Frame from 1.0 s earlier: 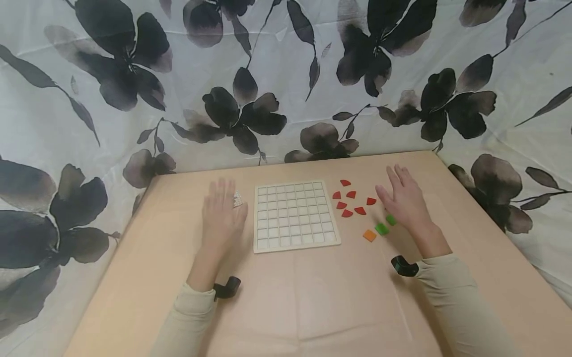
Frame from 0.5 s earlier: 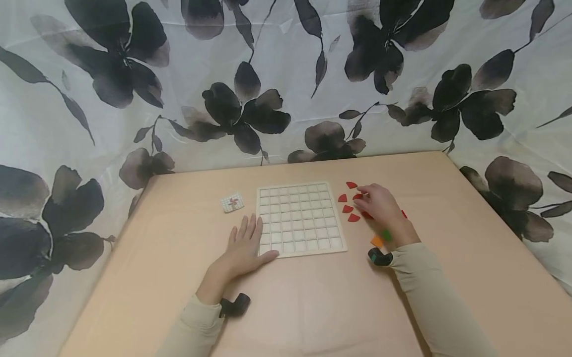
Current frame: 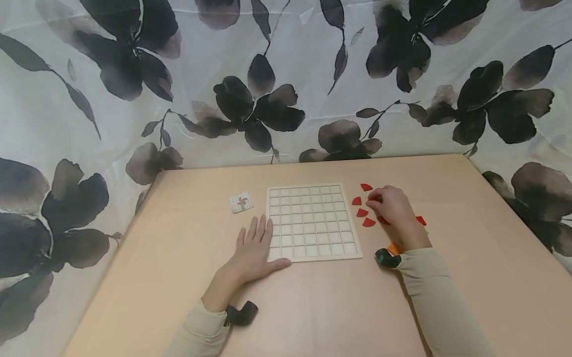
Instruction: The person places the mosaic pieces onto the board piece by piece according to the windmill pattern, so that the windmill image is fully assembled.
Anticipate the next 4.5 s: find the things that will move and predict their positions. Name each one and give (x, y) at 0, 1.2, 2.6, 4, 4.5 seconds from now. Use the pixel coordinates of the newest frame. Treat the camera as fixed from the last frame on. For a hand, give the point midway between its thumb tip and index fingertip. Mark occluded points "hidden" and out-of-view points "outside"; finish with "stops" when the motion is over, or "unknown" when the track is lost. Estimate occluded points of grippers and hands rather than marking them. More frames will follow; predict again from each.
red quarter-circle mosaic piece: (372, 199) (306, 197) stops
right hand: (368, 202) (300, 199) stops

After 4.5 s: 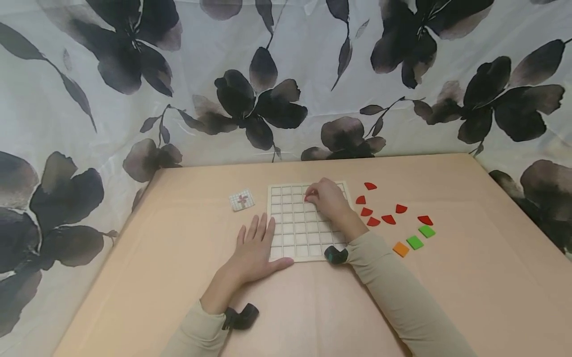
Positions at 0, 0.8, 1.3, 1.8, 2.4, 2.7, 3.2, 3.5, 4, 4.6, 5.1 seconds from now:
red quarter-circle mosaic piece: (370, 185) (370, 185) (368, 186) (367, 187) (368, 186) (369, 184) (347, 178) (317, 192) (312, 195) (314, 195) (309, 196)
right hand: (305, 198) (305, 197) (355, 177) (370, 188) (364, 189) (364, 189) (342, 182) (316, 192) (306, 199) (309, 197) (303, 200)

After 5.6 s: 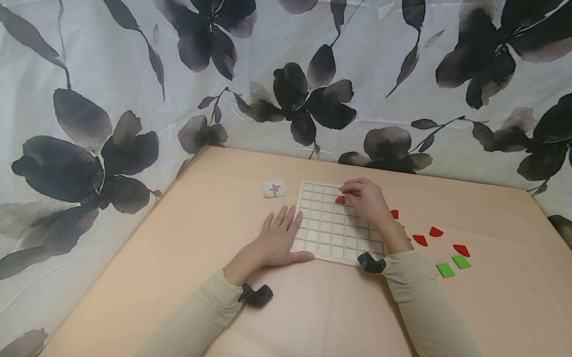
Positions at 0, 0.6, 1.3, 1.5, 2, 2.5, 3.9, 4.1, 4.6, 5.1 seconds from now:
red quarter-circle mosaic piece: (345, 193) (344, 198) (343, 203) (343, 204) stops
right hand: (342, 195) (337, 199) (335, 206) (335, 206) (336, 208) (337, 210) (341, 201) (340, 202) stops

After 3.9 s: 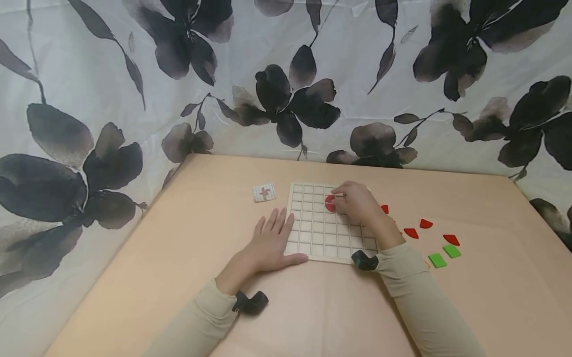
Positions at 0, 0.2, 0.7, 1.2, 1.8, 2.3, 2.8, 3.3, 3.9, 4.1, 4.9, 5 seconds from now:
red quarter-circle mosaic piece: (385, 209) (385, 209) (385, 209) (385, 209) (385, 209) (385, 209) (384, 207) (385, 204) (361, 197) (347, 201) (343, 208) (342, 209)
right hand: (330, 199) (329, 201) (328, 203) (327, 203) (343, 194) (382, 206) (382, 213) (381, 210) (359, 197) (347, 200) (342, 205) (342, 205)

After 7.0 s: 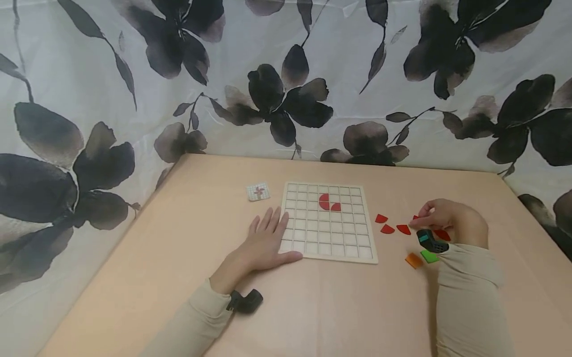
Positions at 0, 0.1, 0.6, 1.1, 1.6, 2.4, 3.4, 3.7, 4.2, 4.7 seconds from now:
red quarter-circle mosaic piece: (416, 218) (414, 216) (390, 203) (373, 194) (348, 205) stops
red quarter-circle mosaic piece: (381, 218) (381, 218) (381, 218) (381, 218) (381, 218) (381, 218) (381, 218) (381, 218) (379, 214) (379, 205)
right hand: (415, 225) (411, 222) (385, 209) (368, 200) (343, 209) (344, 208) (359, 203) (380, 215) (377, 219) (376, 213)

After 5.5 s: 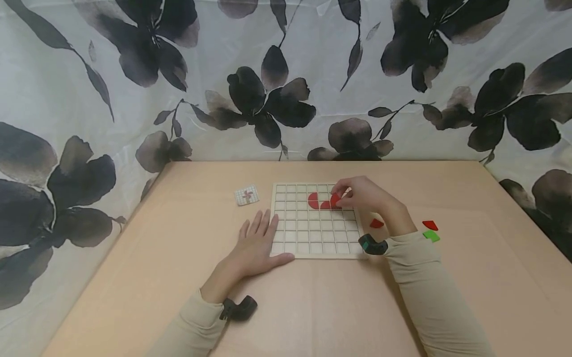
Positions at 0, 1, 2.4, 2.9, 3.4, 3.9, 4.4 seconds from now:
red quarter-circle mosaic piece: (335, 198) (304, 212) stops
right hand: (333, 201) (299, 211) (309, 216) (366, 203) (372, 224) (368, 225) (368, 222)

